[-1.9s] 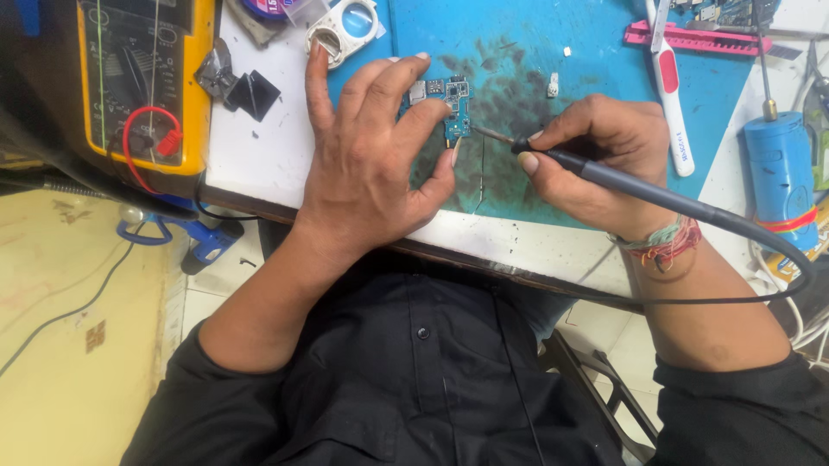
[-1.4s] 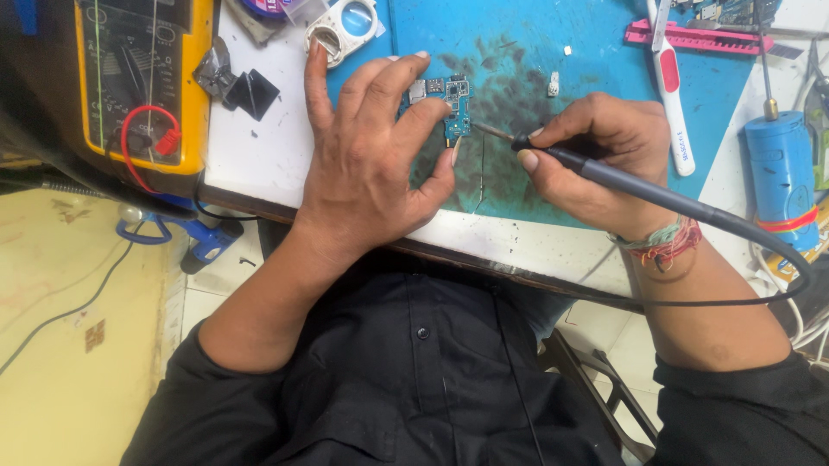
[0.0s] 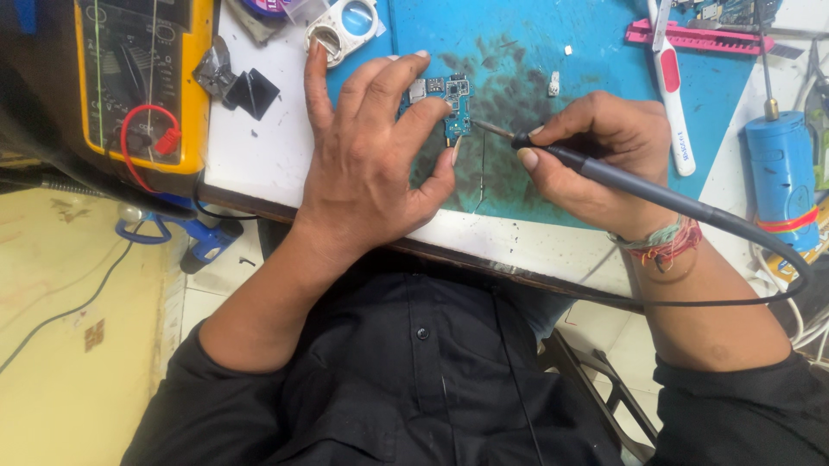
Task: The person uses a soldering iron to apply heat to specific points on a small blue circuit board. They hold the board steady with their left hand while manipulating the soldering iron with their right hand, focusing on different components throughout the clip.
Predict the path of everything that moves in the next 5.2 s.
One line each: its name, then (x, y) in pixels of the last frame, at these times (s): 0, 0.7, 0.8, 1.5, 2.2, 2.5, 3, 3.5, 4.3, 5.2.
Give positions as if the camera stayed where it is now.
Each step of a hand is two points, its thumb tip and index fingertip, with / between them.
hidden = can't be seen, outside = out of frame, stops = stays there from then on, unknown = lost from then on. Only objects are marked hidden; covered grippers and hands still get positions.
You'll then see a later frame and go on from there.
soldering iron: (609, 176) (610, 176) (610, 177) (609, 176) (620, 168) (636, 160) (633, 177) (615, 183) (589, 196) (583, 194)
small blue circuit board: (443, 93) (443, 93) (443, 93) (445, 95) (447, 97) (449, 95) (466, 109) (472, 124) (483, 108) (486, 109)
right hand: (529, 154)/(546, 142) (528, 154)/(545, 143) (529, 154)/(545, 143) (529, 154)/(546, 143) (548, 139)/(567, 134) (571, 124)/(591, 119) (561, 145)/(582, 143) (536, 159)/(556, 148) (514, 169)/(529, 155) (508, 173)/(520, 159)

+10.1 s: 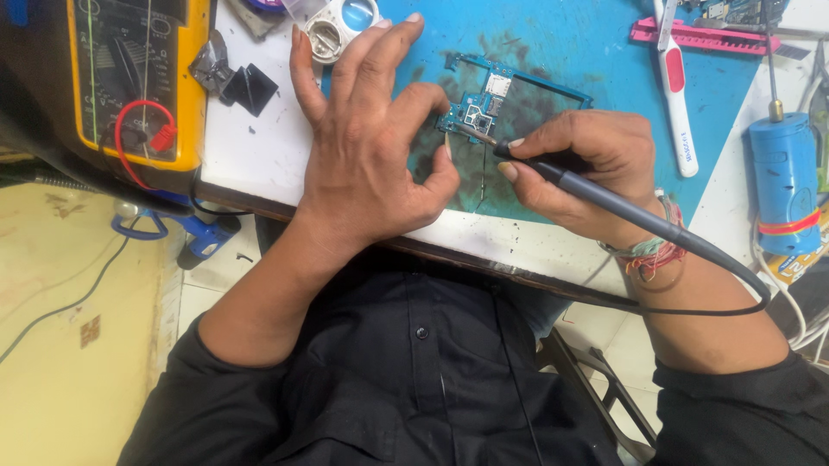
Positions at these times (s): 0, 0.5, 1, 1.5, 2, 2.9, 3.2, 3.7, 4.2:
soldering iron: (586, 189) (586, 188) (586, 189) (585, 191) (585, 190) (585, 189) (586, 189) (586, 188) (615, 182)
right hand: (509, 166)/(522, 150) (508, 167)/(521, 150) (511, 169)/(524, 154) (509, 170)/(522, 156) (510, 169)/(522, 155) (509, 168)/(522, 153) (510, 168)/(523, 154) (509, 167)/(521, 152) (542, 145)/(562, 137)

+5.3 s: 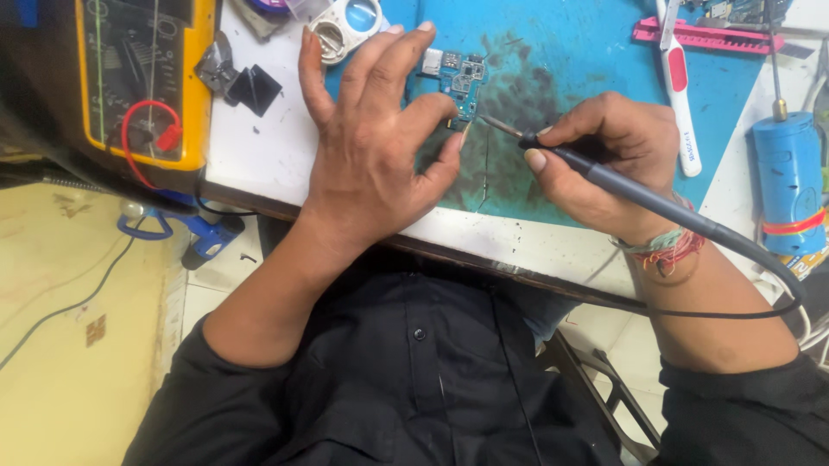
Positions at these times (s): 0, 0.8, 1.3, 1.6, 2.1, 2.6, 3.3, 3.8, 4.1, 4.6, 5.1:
small blue circuit board: (456, 71) (459, 69) (456, 68) (455, 69) (456, 69) (456, 69) (454, 69) (454, 70) (456, 74) (456, 95) (446, 109)
white folding magnifier loupe: (346, 27) (346, 27) (346, 27) (346, 27) (346, 27) (346, 27) (346, 27) (346, 27) (346, 27) (346, 27) (305, 75)

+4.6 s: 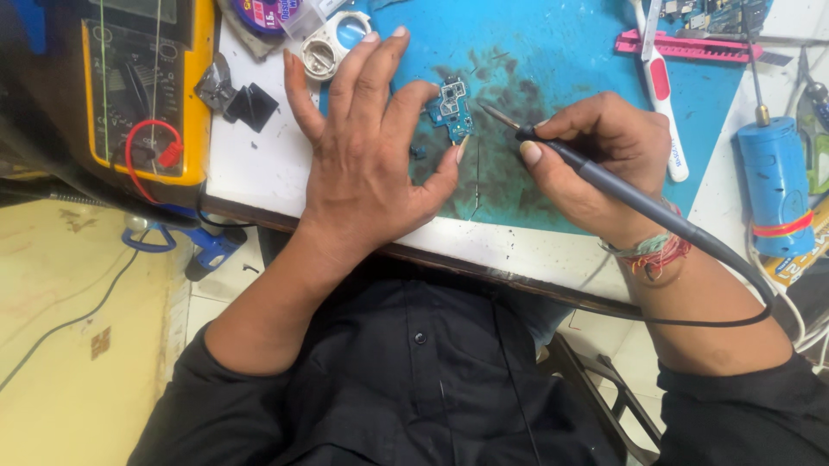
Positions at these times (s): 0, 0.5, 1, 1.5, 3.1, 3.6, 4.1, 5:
small blue circuit board: (443, 105) (435, 119) (434, 127) (434, 129) stops
white folding magnifier loupe: (333, 45) (295, 90) (282, 104) stops
left hand: (451, 153)/(424, 97) (454, 153)/(421, 101) (456, 169)/(429, 87) (456, 169)/(437, 91) (446, 153)/(445, 118) stops
right hand: (532, 145)/(552, 139) (532, 146)/(549, 134) (535, 146)/(551, 134) (535, 152)/(553, 144) (523, 160)/(542, 149) (522, 159)/(541, 148) (522, 159)/(541, 148) (528, 153)/(546, 142)

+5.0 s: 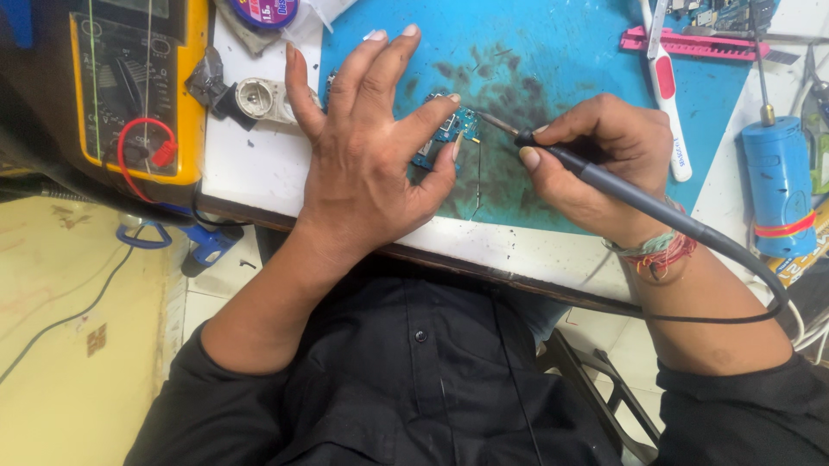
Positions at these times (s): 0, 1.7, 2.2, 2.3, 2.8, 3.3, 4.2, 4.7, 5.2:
soldering iron: (607, 181) (616, 194) (615, 194) (611, 195) (625, 200) (595, 206) (603, 194) stops
left hand: (449, 153)/(447, 115) outside unknown
right hand: (531, 152)/(550, 142) (548, 157)/(563, 148) (548, 157)/(563, 148) (547, 157)/(562, 148) (558, 161)/(568, 154) (532, 167)/(550, 159) (525, 161)/(545, 153) stops

